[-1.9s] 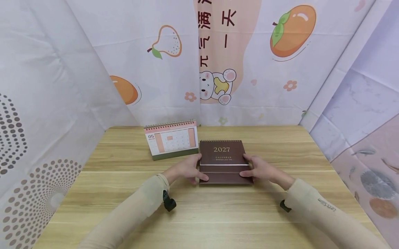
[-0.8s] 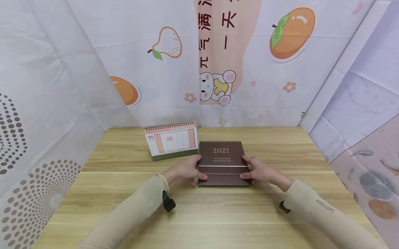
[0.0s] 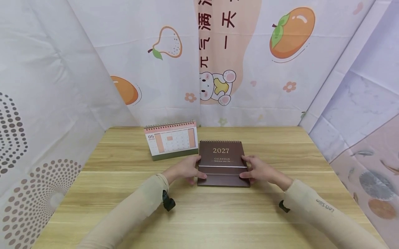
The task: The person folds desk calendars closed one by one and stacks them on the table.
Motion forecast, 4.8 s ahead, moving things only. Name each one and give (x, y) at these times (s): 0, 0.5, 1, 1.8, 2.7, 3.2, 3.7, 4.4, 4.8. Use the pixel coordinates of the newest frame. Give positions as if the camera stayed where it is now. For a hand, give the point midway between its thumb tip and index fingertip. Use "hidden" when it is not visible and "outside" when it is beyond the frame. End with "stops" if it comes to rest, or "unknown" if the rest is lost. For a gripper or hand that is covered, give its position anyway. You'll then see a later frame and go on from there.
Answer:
left hand: (205, 170) (200, 165) (193, 158) (157, 143) (133, 124) (141, 127) (147, 130) stops
right hand: (240, 167) (239, 159) (235, 152) (229, 141) (205, 120) (195, 121) (185, 124) (186, 123) (187, 121)

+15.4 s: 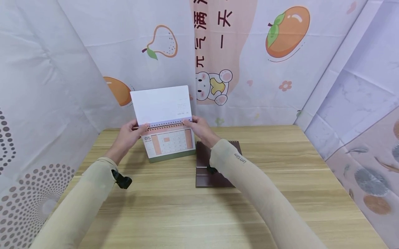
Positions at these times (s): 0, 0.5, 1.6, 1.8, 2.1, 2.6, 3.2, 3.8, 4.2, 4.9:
left hand: (144, 122) (144, 123) (144, 123) (144, 123) (144, 124) (144, 122) (144, 123) (140, 123) (133, 120) (133, 124)
right hand: (181, 120) (181, 119) (181, 120) (181, 120) (181, 120) (181, 119) (182, 119) (187, 117) stops

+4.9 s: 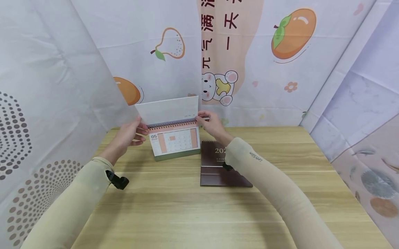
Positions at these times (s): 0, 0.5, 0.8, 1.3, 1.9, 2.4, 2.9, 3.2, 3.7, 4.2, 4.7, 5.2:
left hand: (141, 123) (140, 122) (139, 124) (145, 131) (148, 135) (151, 140) (151, 142) (150, 144) (150, 145) (150, 145) (151, 149) (153, 152)
right hand: (194, 117) (197, 115) (197, 116) (195, 122) (193, 124) (194, 128) (195, 130) (195, 131) (195, 133) (198, 139) stops

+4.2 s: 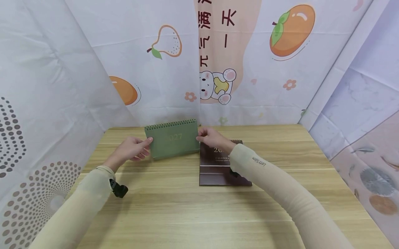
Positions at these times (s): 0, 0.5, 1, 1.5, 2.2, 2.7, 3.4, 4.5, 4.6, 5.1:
green 2027 desk calendar: (173, 140) (173, 140) (173, 139) (173, 140) (173, 139) (173, 140) (173, 139) (185, 128) (189, 127) (207, 126)
left hand: (147, 146) (148, 150) (150, 152) (153, 156) (153, 159) (153, 160) (154, 159) (162, 150) (166, 150) (181, 148)
right hand: (196, 139) (196, 137) (194, 137) (193, 142) (197, 146) (197, 148) (196, 147) (210, 141) (215, 140) (233, 142)

